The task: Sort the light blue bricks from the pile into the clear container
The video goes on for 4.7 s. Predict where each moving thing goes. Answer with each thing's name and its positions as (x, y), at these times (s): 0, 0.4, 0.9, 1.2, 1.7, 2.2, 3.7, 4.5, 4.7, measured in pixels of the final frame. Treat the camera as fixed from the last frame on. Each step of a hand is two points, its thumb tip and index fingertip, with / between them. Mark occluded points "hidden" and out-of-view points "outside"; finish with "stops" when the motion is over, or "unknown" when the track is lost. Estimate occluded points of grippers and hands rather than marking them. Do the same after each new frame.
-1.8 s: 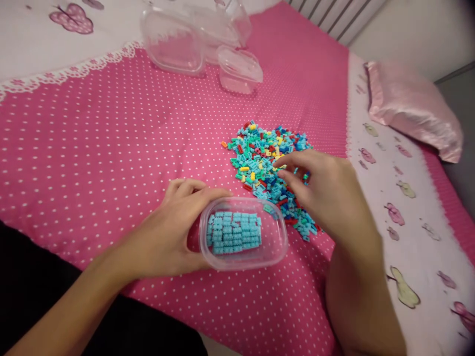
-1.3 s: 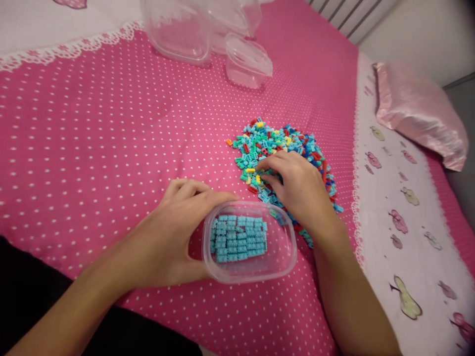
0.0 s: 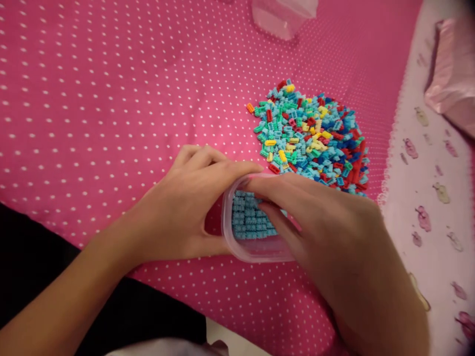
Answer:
left hand: (252, 241)/(264, 180) (253, 242)/(265, 178) (250, 237)/(268, 178) (252, 239)/(266, 179) (252, 239)/(267, 178) (250, 236)/(266, 179) (243, 238)/(258, 182) (251, 242)/(259, 185) (252, 243)/(258, 187)
right hand: (267, 205)/(247, 201) (265, 204)/(247, 204) (265, 207)/(245, 210) (264, 208)/(246, 208) (262, 213)/(249, 217) (263, 212)/(249, 212) (297, 195)/(276, 205) (261, 203)/(249, 206) (262, 203)/(247, 206)

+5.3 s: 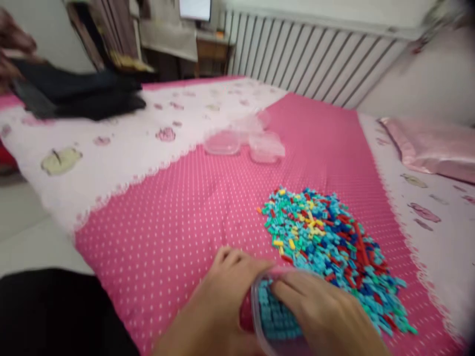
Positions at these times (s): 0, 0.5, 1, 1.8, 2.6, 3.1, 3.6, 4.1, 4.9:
clear container with light blue bricks: (289, 314) (281, 301) (284, 304) (284, 306) (288, 288) (300, 294) (313, 294) (299, 292) (300, 289)
small light blue brick: hidden hidden hidden hidden hidden (286, 266) (296, 262) (284, 261) hidden
left hand: (274, 338)/(274, 271) (262, 322)/(263, 259) (263, 322)/(268, 261) (264, 326)/(268, 262) (267, 307)/(270, 251) (292, 326)/(271, 243) (297, 265)/(289, 259) (284, 264)/(276, 257) (276, 260)/(269, 264)
right hand: (297, 293)/(273, 295) (325, 215)/(316, 212) (285, 218)/(277, 213) (298, 212)/(290, 199) (305, 246)/(302, 256) (290, 264)/(291, 270) (293, 256)/(299, 259) (287, 261)/(290, 263) (294, 247)/(292, 245)

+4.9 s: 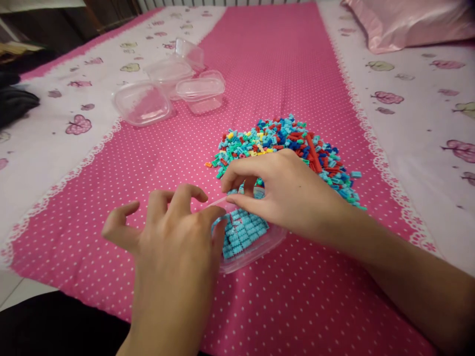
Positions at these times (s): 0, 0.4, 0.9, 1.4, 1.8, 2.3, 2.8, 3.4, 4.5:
left hand: (217, 215)/(221, 220) (205, 221)/(218, 226) (213, 217)/(223, 227) (212, 217)/(218, 225) (215, 219)/(216, 228) (212, 227)/(216, 230) (216, 230)/(219, 228) (218, 232)/(222, 225) (225, 229)/(226, 223)
right hand: (230, 195)/(225, 195) (233, 195)/(227, 193) (231, 195)/(228, 195) (228, 198)/(230, 198) (255, 213)/(244, 223) (250, 224)/(241, 233) (243, 223)/(231, 227) (243, 223)/(233, 230) (240, 216)/(237, 223)

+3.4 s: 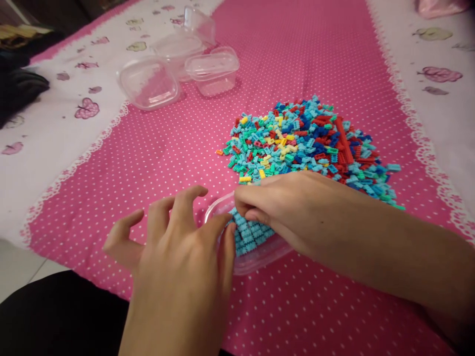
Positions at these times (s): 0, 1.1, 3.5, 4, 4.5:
clear container with light blue bricks: (249, 230) (248, 229) (236, 242) stops

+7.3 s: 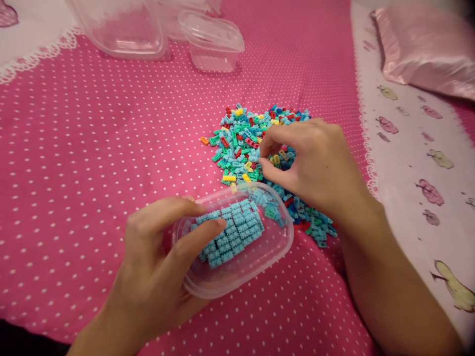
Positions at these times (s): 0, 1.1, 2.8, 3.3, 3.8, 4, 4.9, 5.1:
clear container with light blue bricks: (232, 239) (247, 239) (258, 235) (260, 234) (256, 236) (251, 233) (224, 240) (223, 239)
small light blue brick: (259, 158) (239, 200) hidden hidden (257, 173) (254, 174) hidden hidden
right hand: (268, 157)/(263, 160) (246, 193)/(232, 208) unknown

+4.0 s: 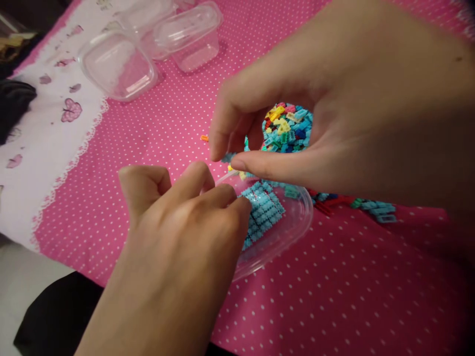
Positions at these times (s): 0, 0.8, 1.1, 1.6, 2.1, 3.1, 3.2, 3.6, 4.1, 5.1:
clear container with light blue bricks: (256, 221) (231, 231) (232, 229) (235, 230) (208, 216) (195, 204) stops
small light blue brick: hidden hidden hidden hidden hidden hidden hidden (217, 108) (218, 107) (228, 190)
left hand: (239, 205)/(249, 220) (212, 275)/(204, 231) (222, 273)/(210, 234) (224, 273)/(215, 236) (188, 246)/(173, 208) (179, 28)/(189, 16) (194, 53)/(204, 48) (205, 89)/(209, 90) (212, 104)/(214, 109) (199, 127)/(183, 142)
right hand: (233, 161)/(219, 163) (234, 206)/(231, 216) (238, 210)/(229, 222) (239, 211)/(235, 222) (221, 142)/(203, 143) (216, 130)/(210, 127) (217, 129)/(213, 127) (220, 100)/(217, 105) (221, 108)/(218, 107) (232, 183)/(227, 187)

